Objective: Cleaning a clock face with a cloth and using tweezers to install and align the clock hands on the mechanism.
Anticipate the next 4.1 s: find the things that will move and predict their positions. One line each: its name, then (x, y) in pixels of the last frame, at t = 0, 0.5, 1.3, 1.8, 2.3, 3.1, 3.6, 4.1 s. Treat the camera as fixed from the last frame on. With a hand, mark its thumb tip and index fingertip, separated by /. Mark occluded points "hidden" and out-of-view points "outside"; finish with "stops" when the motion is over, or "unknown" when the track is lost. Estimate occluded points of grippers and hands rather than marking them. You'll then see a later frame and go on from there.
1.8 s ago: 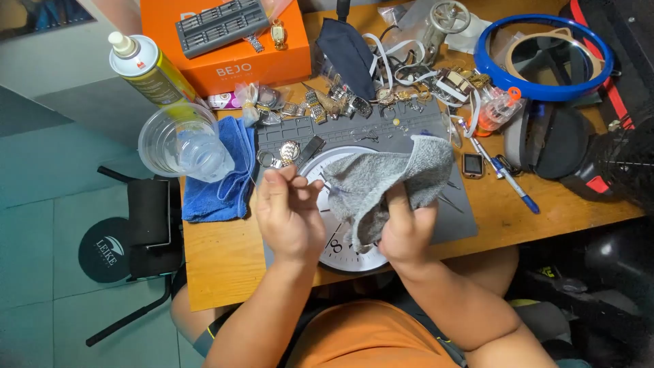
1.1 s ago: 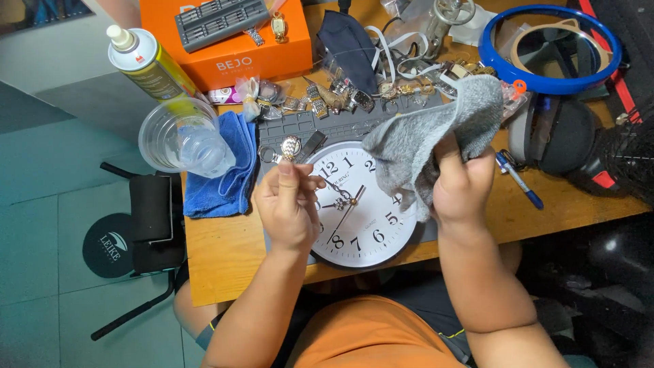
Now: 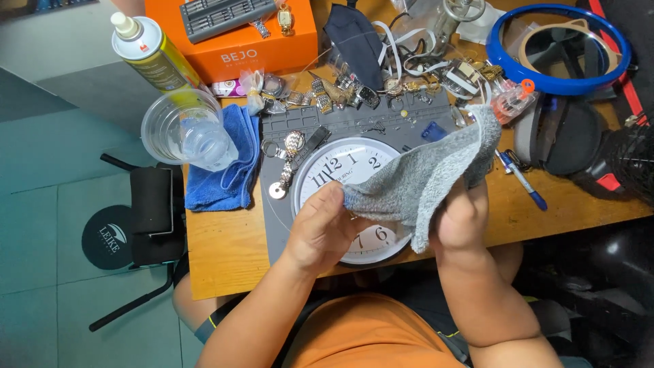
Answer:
gray cloth: (424, 179) (400, 195) (420, 189) (430, 191) (402, 202) (423, 200) (410, 226) (411, 218)
round clear glass clock cover: (386, 141) (362, 179) (366, 173) (377, 174) (363, 176) (364, 181) (370, 200) (374, 195)
left hand: (337, 186)/(358, 196) (279, 185)/(348, 183) (257, 221)/(364, 213) (279, 226)/(377, 218) (226, 216)/(326, 205) (217, 212)/(278, 166) (250, 206)/(286, 173) (261, 201)/(290, 168)
right hand: (443, 167)/(441, 139) (428, 179)/(438, 140) (436, 164)/(427, 151) (432, 174)/(426, 156) (426, 186)/(422, 165) (438, 199)/(432, 181) (394, 250)/(399, 208) (384, 233)/(386, 208)

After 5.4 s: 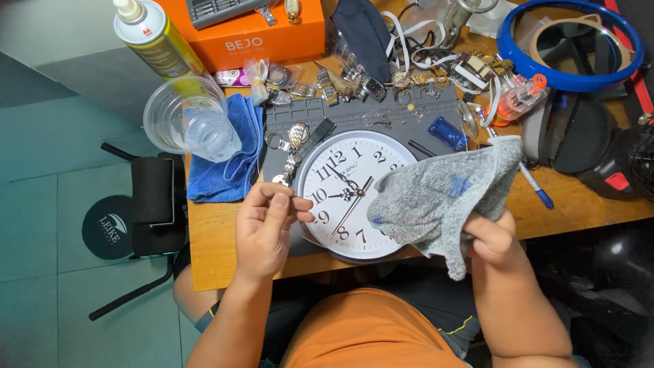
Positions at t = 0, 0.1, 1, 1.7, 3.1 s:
gray cloth: (448, 196) (447, 197) (456, 196) (451, 194) (468, 186)
round clear glass clock cover: (386, 182) (382, 188) (396, 188) (461, 103) (597, 55)
left hand: (280, 197)/(288, 195) (295, 203)/(302, 203) (290, 180)/(299, 180) (372, 191)/(370, 172) (574, 12)/(549, 23)
right hand: (443, 214)/(433, 206) (448, 213)/(438, 207) (411, 220)/(417, 209) (414, 214)/(415, 207) (459, 202)/(443, 183)

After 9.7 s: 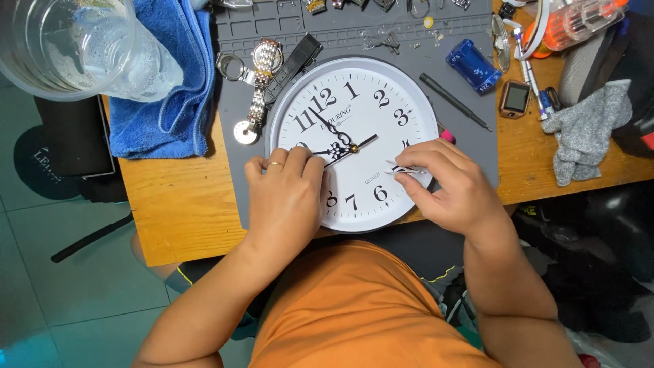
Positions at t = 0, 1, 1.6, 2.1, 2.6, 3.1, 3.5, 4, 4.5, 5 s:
metal tweezers: (411, 170) (372, 142) (371, 142) (375, 142) (377, 177) (375, 175) (373, 173) (374, 173) (372, 169) (368, 167)
thin clock second hand: (347, 153) (335, 155) (335, 156) (335, 155) (352, 146) (362, 142) (361, 142) (362, 143) stops
left hand: (318, 172)/(315, 170) (315, 177)/(309, 174) (311, 173)/(310, 172) (310, 173)/(312, 168) (345, 176)/(337, 143) (357, 171)/(341, 148) (357, 165)/(342, 147) (356, 163)/(342, 147) stops
right hand: (401, 171)/(400, 164) (358, 144)/(355, 138) (359, 143)/(356, 140) (361, 144)/(360, 140) (371, 179)/(371, 171) (369, 175)/(370, 170) (375, 175)/(369, 174) (374, 172)/(372, 175) (375, 183)/(361, 177) (372, 190)/(361, 161)

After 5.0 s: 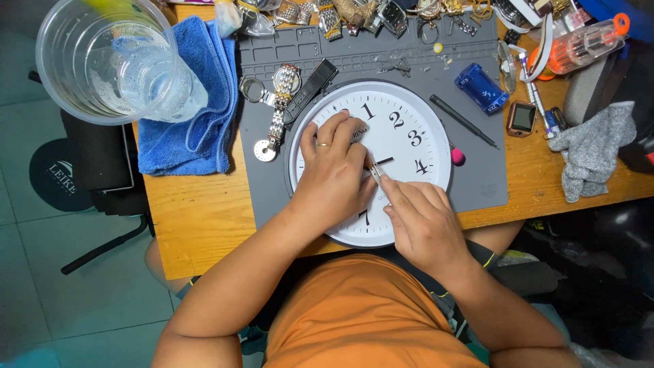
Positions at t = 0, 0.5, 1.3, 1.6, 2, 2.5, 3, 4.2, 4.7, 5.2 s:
metal tweezers: (384, 185) (388, 182) (434, 216) (464, 222) (463, 207) (391, 184) (384, 179) (392, 185) stops
thin clock second hand: (380, 164) (377, 163) (446, 132) (449, 117) (453, 99) stops
left hand: (368, 179)/(363, 168) (372, 176)/(364, 169) (428, 125)/(427, 126) (457, 90)/(456, 93) (438, 120)/(440, 100) (366, 176)/(369, 151) (363, 177)/(365, 155) (365, 168)/(356, 161) (368, 169)/(362, 159) (368, 166)/(362, 158)
right hand: (388, 206)/(377, 180) (392, 204)/(385, 174) (442, 245)/(433, 220) (472, 249)/(472, 227) (471, 233)/(467, 213) (400, 203)/(395, 184) (392, 196)/(386, 180) (392, 192)/(398, 191) stops

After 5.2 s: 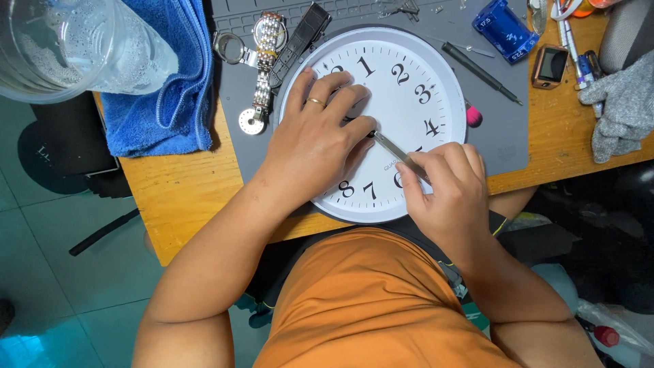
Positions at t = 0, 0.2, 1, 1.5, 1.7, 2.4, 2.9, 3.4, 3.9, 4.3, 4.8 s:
metal tweezers: (402, 155) (401, 154) (402, 153) (403, 154) (403, 154) (460, 155) (537, 142) (507, 152) (413, 149) (407, 149) (405, 151)
left hand: (372, 135)/(363, 126) (372, 134)/(365, 127) (373, 131)/(367, 126) (374, 131)/(367, 127) (371, 127)/(367, 127) (378, 117)/(379, 117) (505, 49)/(511, 46) (387, 109)/(403, 92) (370, 151)/(372, 117) (369, 141)/(372, 126) (367, 139)/(370, 127)
right hand: (402, 163)/(411, 158) (403, 163)/(410, 159) (404, 163)/(412, 161) (404, 162)/(415, 160) (405, 161)/(414, 159) (464, 164)/(469, 149) (532, 151)/(536, 139) (504, 156)/(511, 145) (415, 153)/(418, 146) (408, 155)/(412, 148) (405, 157)/(408, 148)

